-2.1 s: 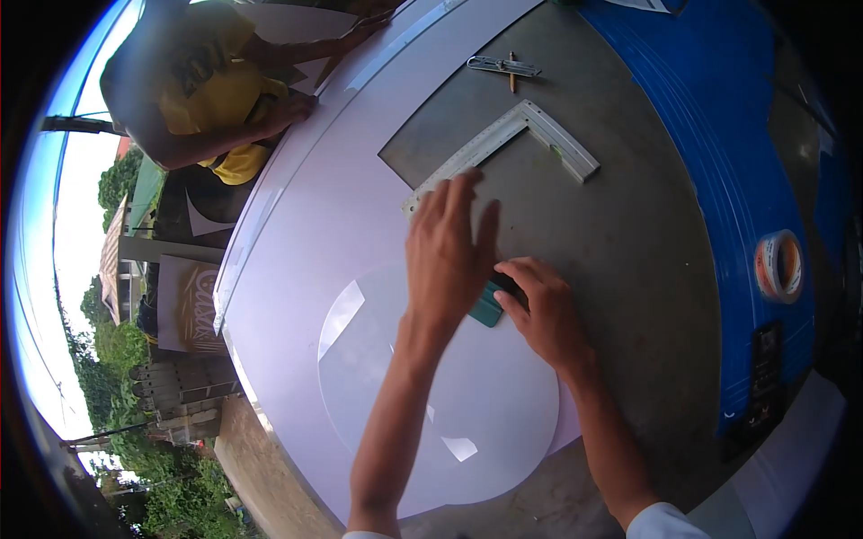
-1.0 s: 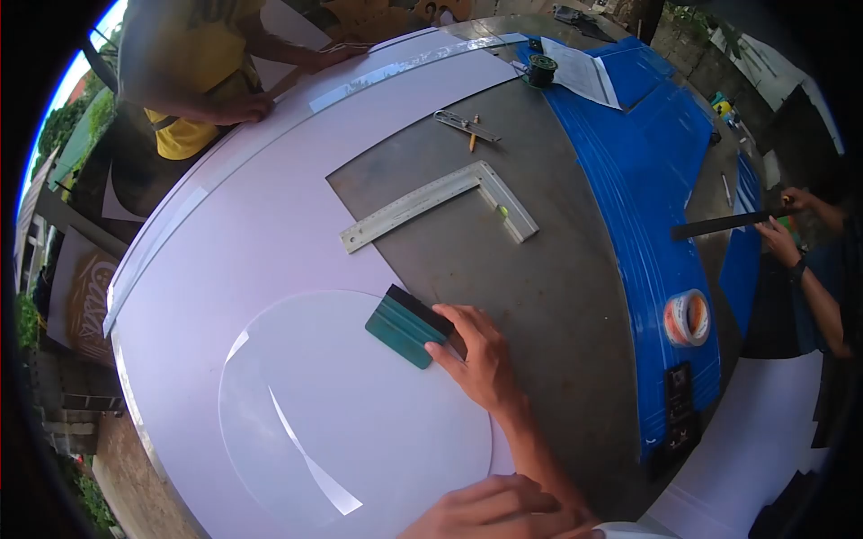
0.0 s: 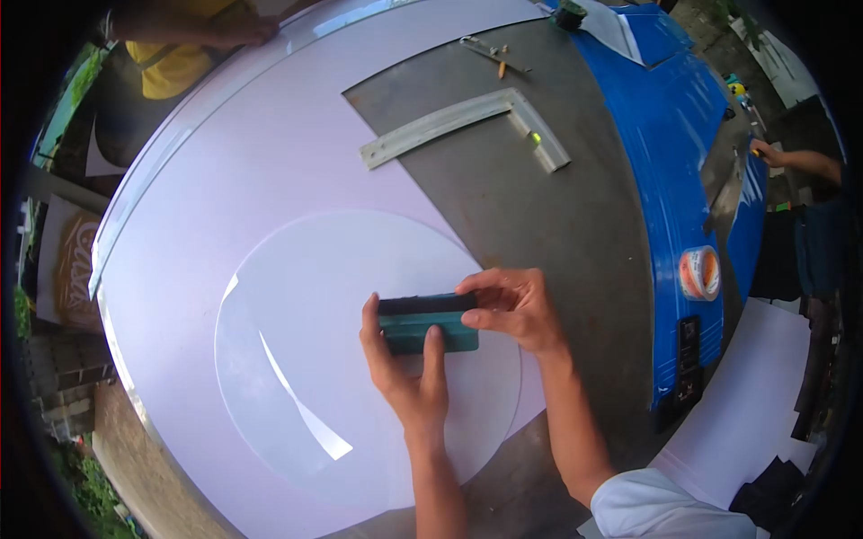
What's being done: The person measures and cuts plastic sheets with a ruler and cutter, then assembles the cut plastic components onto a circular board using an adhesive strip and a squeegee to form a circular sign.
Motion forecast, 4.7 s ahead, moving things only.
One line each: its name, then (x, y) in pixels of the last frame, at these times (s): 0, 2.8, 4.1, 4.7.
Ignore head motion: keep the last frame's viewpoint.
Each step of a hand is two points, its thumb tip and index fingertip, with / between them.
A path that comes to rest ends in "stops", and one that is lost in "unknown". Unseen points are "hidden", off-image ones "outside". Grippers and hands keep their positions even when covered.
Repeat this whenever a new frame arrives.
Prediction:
green squeegee with black edge: (427, 323) hidden (528, 274) (528, 274)

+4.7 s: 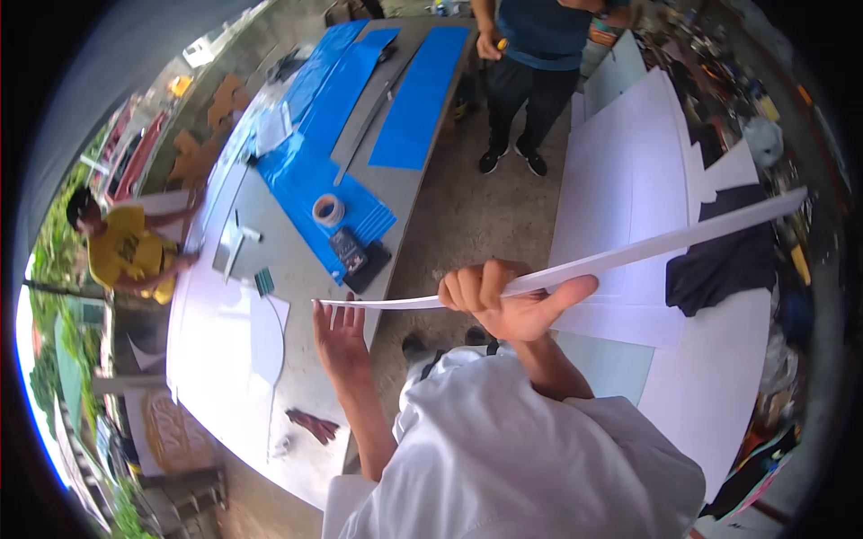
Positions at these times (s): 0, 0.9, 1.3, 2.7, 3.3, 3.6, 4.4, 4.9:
long white and gold plastic strip: (523, 284) (282, 389) (281, 400) (267, 371) stops
left hand: (313, 307)/(329, 299) (232, 430)/(220, 435) (245, 431)/(234, 436) (247, 395)/(238, 396) (244, 394)/(237, 396) (243, 394)/(236, 396) (242, 391)/(231, 392) (239, 390)/(231, 389)
right hand: (606, 285)/(506, 313) (289, 285)/(297, 259) (291, 305)/(289, 283) (269, 299)/(263, 287) (268, 298)/(262, 286) (268, 297)/(261, 285) (262, 299)/(258, 288) (259, 300)/(250, 291)

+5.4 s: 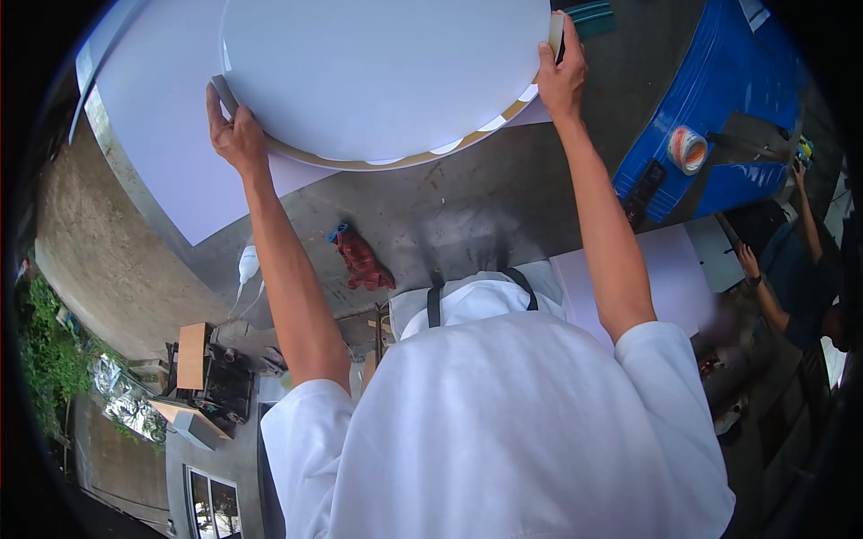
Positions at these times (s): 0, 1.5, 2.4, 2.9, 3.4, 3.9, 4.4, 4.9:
long white and gold plastic strip: (402, 162) (389, 164) (395, 161) (383, 168) (396, 174) stops
right hand: (541, 43)/(559, 14) (541, 42)/(559, 15) (541, 44)/(558, 14) (545, 47)/(561, 16) (558, 53)/(580, 23) stops

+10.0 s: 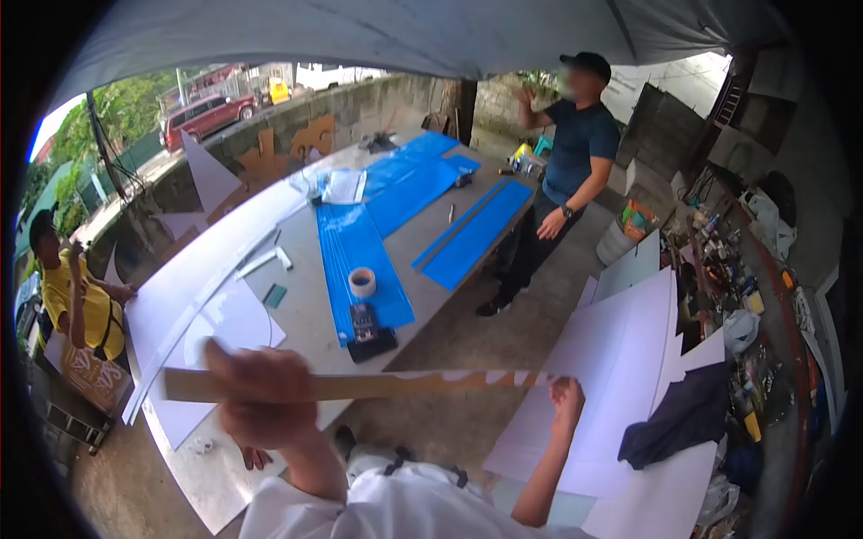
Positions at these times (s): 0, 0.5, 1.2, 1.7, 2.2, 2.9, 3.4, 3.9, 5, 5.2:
long white and gold plastic strip: (391, 384) (464, 440) (275, 408) (276, 396) (254, 396) (208, 397) (145, 422) (139, 416) (133, 413) (156, 427)
left hand: (214, 412)/(235, 370) (427, 436)/(423, 415) (161, 361)/(173, 355) (185, 353)/(199, 349) (184, 361)/(196, 355) (162, 391)/(169, 391) (148, 415)/(151, 414) (127, 422)/(130, 420) (95, 470)/(96, 465) (94, 454)/(94, 450)
right hand: (572, 381)/(564, 383) (533, 458)/(533, 463) (481, 416)/(476, 423) (456, 440)/(458, 440) (413, 429)/(422, 425) (386, 386)/(392, 387) (394, 324)/(396, 323) (405, 318)/(406, 320) (373, 329)/(372, 334) (382, 344)/(380, 349)

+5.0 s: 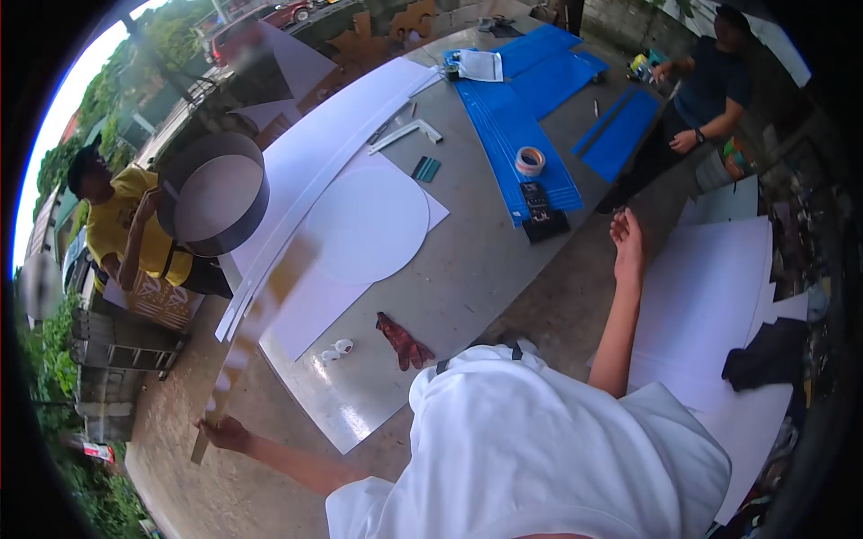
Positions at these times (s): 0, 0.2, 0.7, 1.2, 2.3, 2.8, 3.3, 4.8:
long white and gold plastic strip: (254, 330) (287, 341) (259, 370) (166, 442) (324, 326) (358, 239) (449, 297) (424, 318)
left hand: (201, 427)/(201, 420) (197, 406)/(197, 400) (201, 367)/(202, 360) (217, 379)/(217, 375) (259, 392)/(260, 388) (291, 324)/(296, 322) (392, 314)/(397, 308) (430, 310)/(433, 310)
right hand: (630, 212)/(623, 216) (633, 228)/(627, 233) (606, 289)/(603, 293) (557, 337)/(554, 340) (517, 332)/(519, 334) (577, 517)/(543, 508) (631, 465)/(588, 451) outside

